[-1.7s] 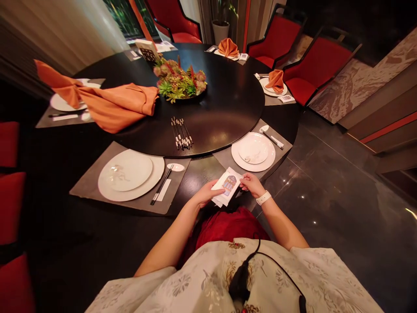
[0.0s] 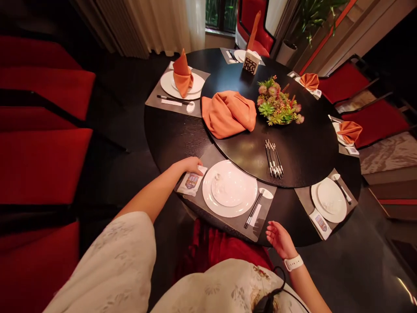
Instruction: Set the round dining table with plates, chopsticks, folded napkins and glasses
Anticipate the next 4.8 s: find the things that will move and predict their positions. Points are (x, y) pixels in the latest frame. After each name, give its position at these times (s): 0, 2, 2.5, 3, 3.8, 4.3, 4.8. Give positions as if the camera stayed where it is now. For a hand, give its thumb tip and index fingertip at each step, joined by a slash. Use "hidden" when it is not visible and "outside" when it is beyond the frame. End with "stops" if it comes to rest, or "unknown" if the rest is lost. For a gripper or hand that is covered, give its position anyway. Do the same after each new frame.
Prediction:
orange cloth napkin: (229, 112) (281, 64) (371, 171) (378, 295) outside (406, 283) (333, 206)
right hand: (270, 220)/(269, 222) (332, 133)/(334, 117) unknown

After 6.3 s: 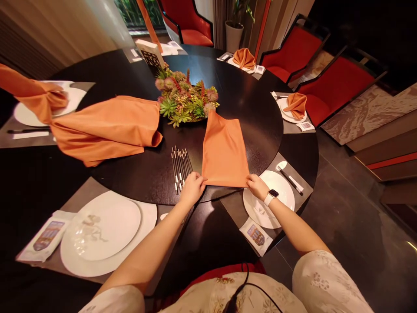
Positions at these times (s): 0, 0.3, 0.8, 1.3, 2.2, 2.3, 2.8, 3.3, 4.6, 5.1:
orange cloth napkin: (224, 154) (224, 152) (222, 152) (222, 163) (222, 161) (223, 162) (225, 168) (226, 165) (221, 189) (212, 176)
left hand: (204, 183)/(206, 181) (207, 178)/(204, 172) (206, 174)/(199, 158) (205, 190)/(205, 187) (204, 178)/(204, 164) (203, 179)/(205, 169) (208, 180)/(206, 173) (211, 175)/(212, 177) (222, 177)/(226, 174) unknown
right hand: (249, 184)/(247, 187) (248, 177)/(251, 175) (247, 173)/(244, 161) (245, 185)/(244, 186) (247, 173)/(244, 167) (248, 174)/(244, 174) (249, 174)/(250, 172) (242, 175)/(240, 173) (237, 193)/(228, 189) (221, 174)/(223, 177)

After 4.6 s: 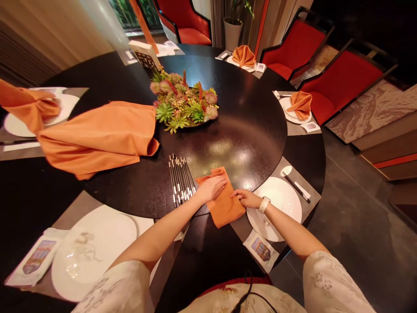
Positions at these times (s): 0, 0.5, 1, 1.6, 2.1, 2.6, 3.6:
orange cloth napkin: (223, 200) (213, 187) (220, 182) (217, 184) (226, 188) (228, 183) (230, 210)
right hand: (240, 204)/(230, 199) (222, 185)/(225, 187) (228, 176)/(230, 175) (224, 178)/(222, 174) (233, 198)/(228, 186) (234, 188)/(234, 187) (234, 215)/(235, 211)

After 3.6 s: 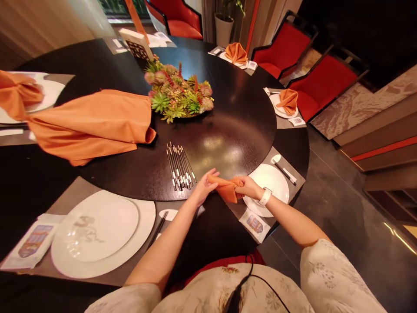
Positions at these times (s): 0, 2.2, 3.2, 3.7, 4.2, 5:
orange cloth napkin: (227, 189) (273, 187) stops
orange cloth napkin: (94, 124) (94, 124) outside (125, 210) (236, 241) (336, 299)
left hand: (218, 183)/(215, 172) (179, 171)/(177, 164) unknown
right hand: (231, 190)/(232, 189) (311, 172)/(307, 169) (145, 147)/(170, 102) outside unknown

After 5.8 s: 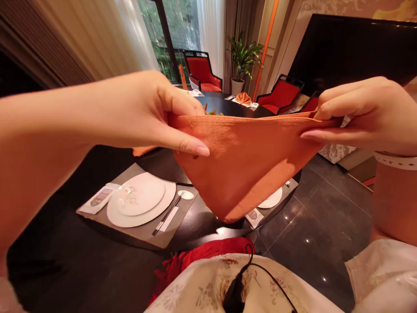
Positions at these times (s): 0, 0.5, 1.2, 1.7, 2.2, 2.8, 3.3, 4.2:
orange cloth napkin: (241, 161) (230, 148) (233, 127) (227, 158) (228, 155) (229, 154) (226, 156) (225, 155)
right hand: (304, 139)/(328, 135) (280, 119)/(276, 106) (256, 129)/(258, 135) (240, 176)/(245, 170) (240, 176)/(238, 178) (244, 170)/(244, 166) (239, 172)/(235, 172) (239, 155)/(243, 150)

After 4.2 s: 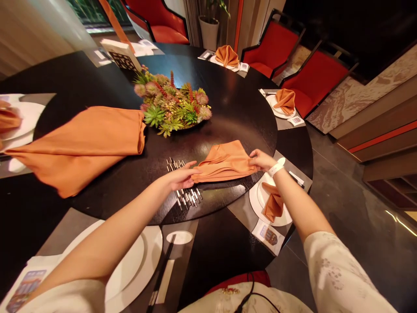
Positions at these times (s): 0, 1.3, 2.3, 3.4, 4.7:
orange cloth napkin: (223, 163) (233, 165) (224, 170) (214, 189) (218, 182)
left hand: (205, 172)/(198, 163) (206, 165)/(209, 156) (206, 175)/(201, 169) (209, 161)/(211, 153) (221, 181)/(225, 182)
right hand: (247, 165)/(250, 156) (268, 157)/(263, 153) (248, 177)/(249, 171) (238, 199)/(227, 186) (228, 177)/(230, 179)

